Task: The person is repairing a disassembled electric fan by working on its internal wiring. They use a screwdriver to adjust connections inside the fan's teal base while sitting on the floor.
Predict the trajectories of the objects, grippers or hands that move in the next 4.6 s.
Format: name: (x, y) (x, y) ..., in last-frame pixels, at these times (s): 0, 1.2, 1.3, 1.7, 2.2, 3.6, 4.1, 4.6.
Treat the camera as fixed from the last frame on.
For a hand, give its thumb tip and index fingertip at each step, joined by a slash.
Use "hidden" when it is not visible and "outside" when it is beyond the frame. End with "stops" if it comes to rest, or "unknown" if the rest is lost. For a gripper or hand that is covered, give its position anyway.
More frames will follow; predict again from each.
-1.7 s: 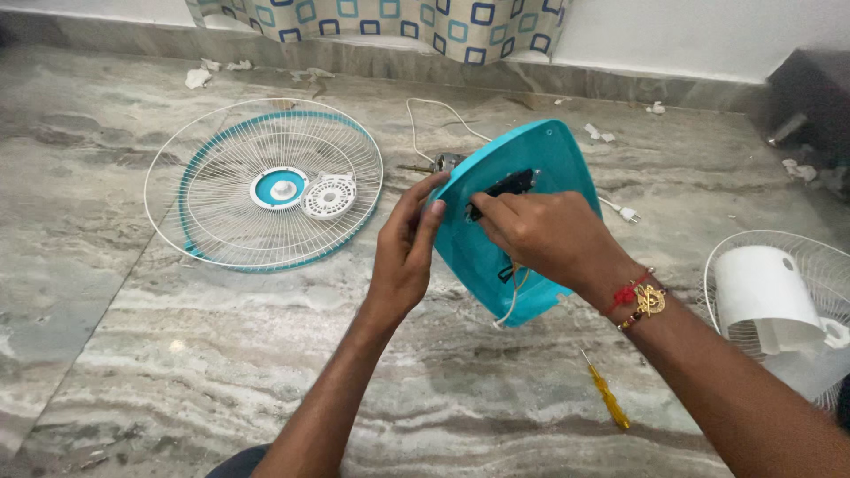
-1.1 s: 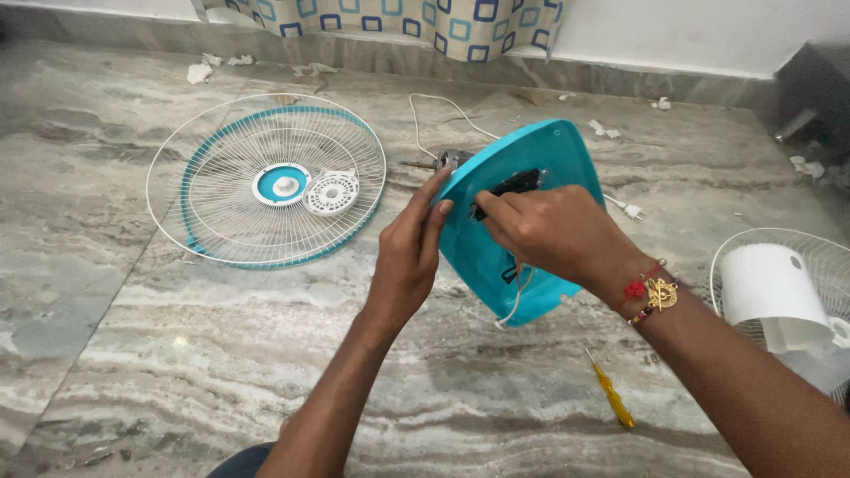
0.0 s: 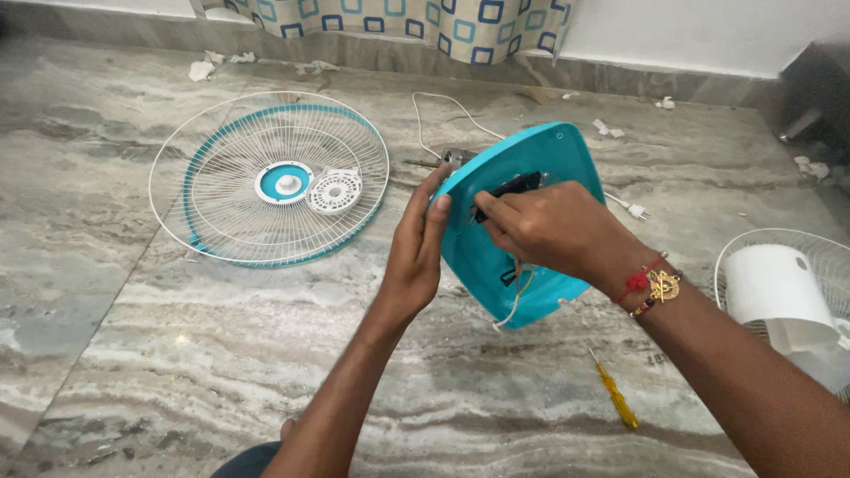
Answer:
left hand: (443, 199)/(448, 165) (480, 234)/(459, 169) (480, 236)/(461, 172) (479, 239)/(463, 171) (479, 237)/(462, 167) (463, 220)/(464, 194) (462, 218)/(458, 199) (460, 225)/(460, 202)
right hand: (491, 232)/(482, 199) (494, 235)/(486, 204) (494, 234)/(485, 205) (497, 236)/(489, 209) (493, 235)/(485, 207) (552, 354)/(557, 348) (611, 287)/(612, 279) (482, 236)/(463, 193)

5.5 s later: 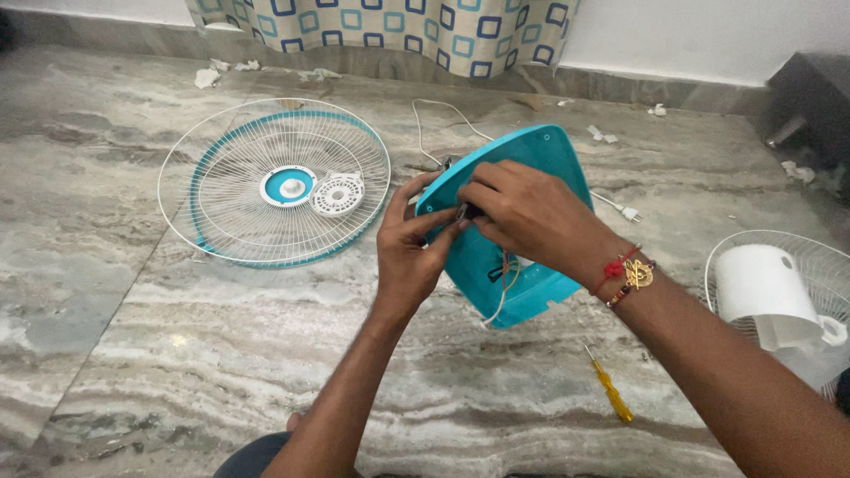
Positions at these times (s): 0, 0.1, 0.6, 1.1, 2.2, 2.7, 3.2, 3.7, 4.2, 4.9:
yellow screwdriver: (608, 385) (608, 385) (608, 385) (608, 385) hidden hidden hidden hidden hidden (577, 207)
left hand: (465, 226)/(464, 209) (464, 224)/(464, 205) (466, 227)/(466, 208) (467, 224)/(462, 208) (473, 228)/(462, 207) (492, 221)/(478, 133) (484, 172)/(499, 148) (488, 172)/(497, 156) (491, 202)/(508, 181) (467, 204)/(511, 182)
right hand: (476, 225)/(469, 202) (476, 225)/(469, 203) (480, 227)/(472, 206) (618, 233)/(620, 221) (581, 211)/(592, 211) (579, 199)/(591, 211) (583, 203)/(598, 212) (568, 214)/(577, 211) (575, 208)/(593, 216) (554, 239)/(550, 190)

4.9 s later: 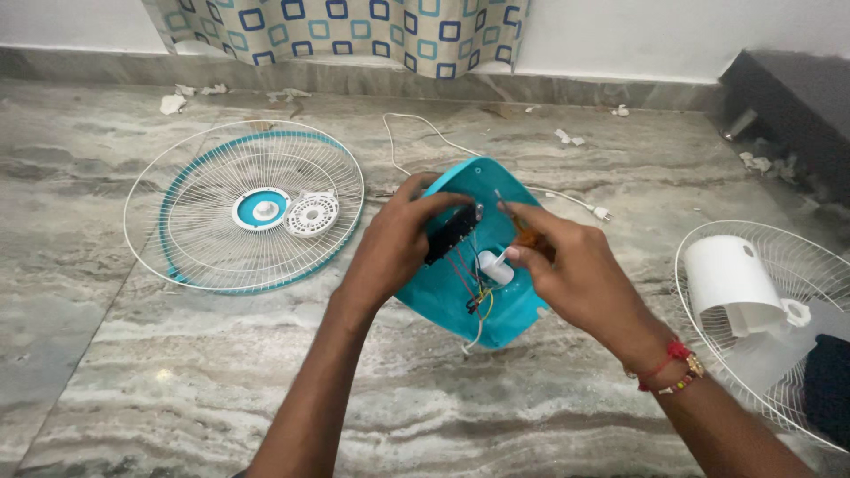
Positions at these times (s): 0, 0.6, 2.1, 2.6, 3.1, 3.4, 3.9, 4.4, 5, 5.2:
yellow screwdriver: (522, 228) (508, 239) (517, 235) (514, 228) (517, 230) (514, 229) (522, 233) (531, 238) (452, 301) (448, 293)
left hand: (427, 225)/(467, 201) (429, 229)/(468, 203) (438, 238)/(473, 208) (435, 240)/(470, 209) (438, 235)/(470, 206) (437, 235)/(469, 208) (425, 238)/(467, 204) (431, 235)/(473, 200) (456, 224)/(437, 168) (452, 224)/(434, 167)
right hand: (513, 254)/(505, 206) (512, 244)/(500, 253) (519, 236)/(513, 252) (513, 234)/(518, 235) (517, 231)/(520, 240) (510, 235)/(519, 239) (523, 237)/(518, 218) (506, 239)/(517, 233) (449, 281)/(437, 258) (452, 275)/(435, 255)

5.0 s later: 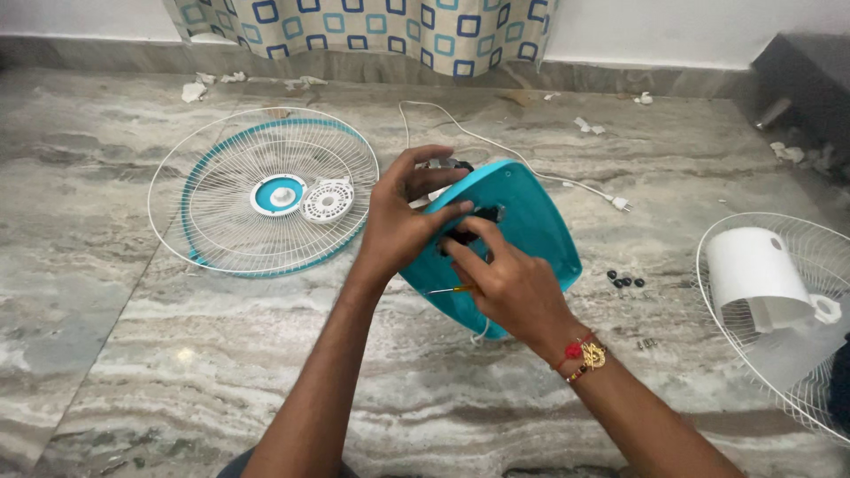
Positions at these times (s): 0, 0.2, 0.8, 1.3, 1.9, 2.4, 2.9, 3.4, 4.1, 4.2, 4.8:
teal fan base: (489, 247) (489, 248) (485, 251) (486, 250) (485, 251) (485, 249) (486, 249) (487, 250) (476, 254) (478, 255) (482, 264)
yellow screwdriver: (462, 288) (458, 280) (456, 279) (463, 279) (461, 279) (454, 289) (465, 282) (474, 275) (518, 259) (534, 254) (562, 238)
left hand: (467, 210)/(448, 152) (463, 210)/(446, 151) (457, 210)/(447, 156) (454, 212)/(449, 159) (453, 211)/(447, 162) (468, 217)/(449, 154) (464, 219)/(456, 164) (470, 219)/(461, 164) (466, 221)/(460, 180) (465, 222)/(461, 181) (472, 231)/(465, 190)
right hand: (460, 267)/(448, 244) (463, 261)/(446, 241) (454, 260)/(450, 238) (465, 263)/(451, 244) (467, 265)/(450, 245) (451, 273)/(445, 246) (446, 265)/(445, 240) (452, 261)/(458, 247) (491, 239)/(518, 233) (507, 233)/(545, 214) (528, 228)/(528, 204)

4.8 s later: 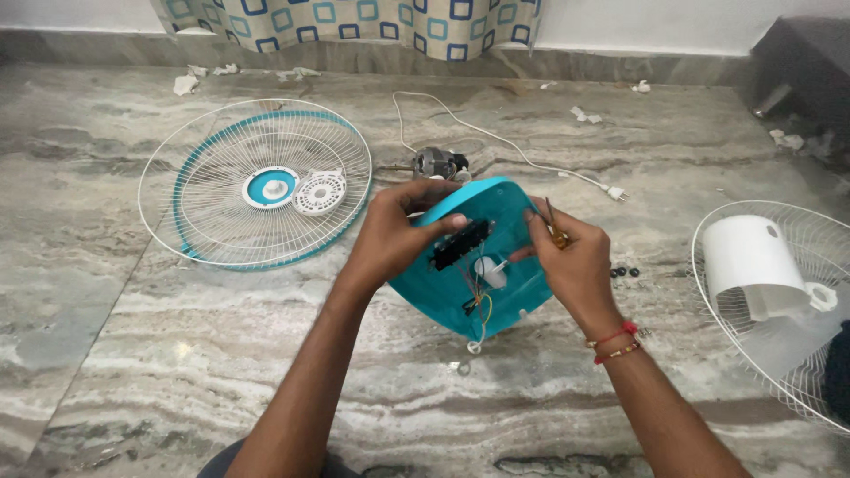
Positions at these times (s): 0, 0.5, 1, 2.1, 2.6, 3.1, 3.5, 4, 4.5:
teal fan base: (475, 258) (485, 243) (487, 230) (499, 226) (493, 232) (483, 235) stops
yellow screwdriver: (556, 231) (549, 203) (556, 179) (613, 274) (563, 238) (540, 222) (539, 217) (531, 224) (538, 234)
left hand: (464, 224)/(458, 183) (460, 236)/(453, 165) (468, 222)/(459, 164) (474, 223)/(464, 166) (470, 227)/(460, 171) (465, 228)/(456, 172) (470, 232)/(457, 169) (470, 233)/(460, 171) (470, 240)/(461, 177)
right hand: (522, 221)/(522, 196) (524, 193)/(522, 182) (528, 175)/(528, 185) (606, 285)/(600, 276) (558, 245)/(563, 227) (539, 235)/(537, 213) (548, 238)/(536, 212) (526, 228)/(531, 232) (529, 235)/(542, 228)

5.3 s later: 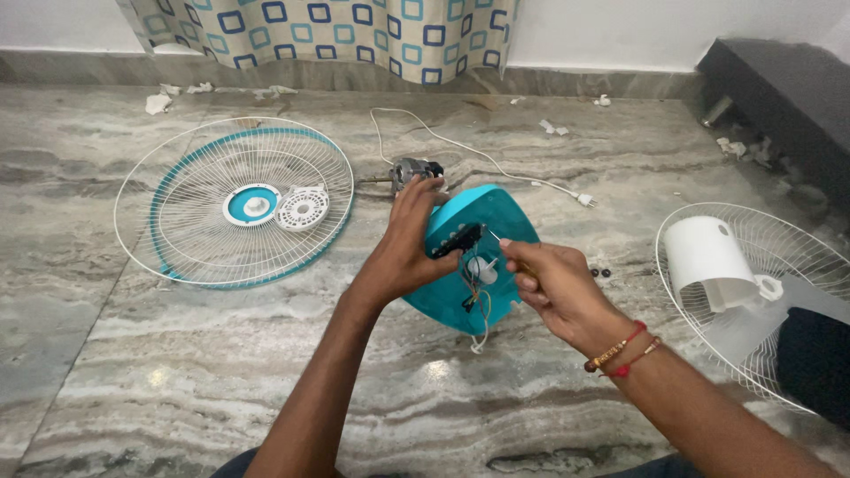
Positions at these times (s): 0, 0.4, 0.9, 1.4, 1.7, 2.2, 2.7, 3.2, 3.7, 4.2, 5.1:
teal fan base: (473, 256) (469, 255) (470, 256) (471, 260) (471, 260) (473, 263) (482, 268) (499, 266) (506, 277) (496, 274) (496, 267)
yellow screwdriver: (509, 246) (509, 244) (507, 244) (514, 255) (506, 248) (504, 252) (547, 274) (592, 316) (594, 347) stops
left hand: (457, 259)/(448, 199) (457, 253)/(444, 198) (458, 256)/(447, 202) (459, 259)/(447, 205) (459, 261)/(447, 208) (459, 265)/(450, 216) (471, 275)/(457, 226) (481, 275)/(460, 222) (463, 268)/(462, 219) (468, 281)/(462, 222) (465, 280)/(470, 231)
right hand: (508, 245)/(516, 262) (499, 245)/(512, 249) (499, 242)/(513, 254) (499, 251)/(515, 249) (500, 255)/(519, 259) (500, 256)/(515, 263) (527, 266)/(546, 269) (590, 321)/(596, 320) (574, 320)/(588, 310) (552, 268)/(552, 247) (558, 265)/(558, 256)

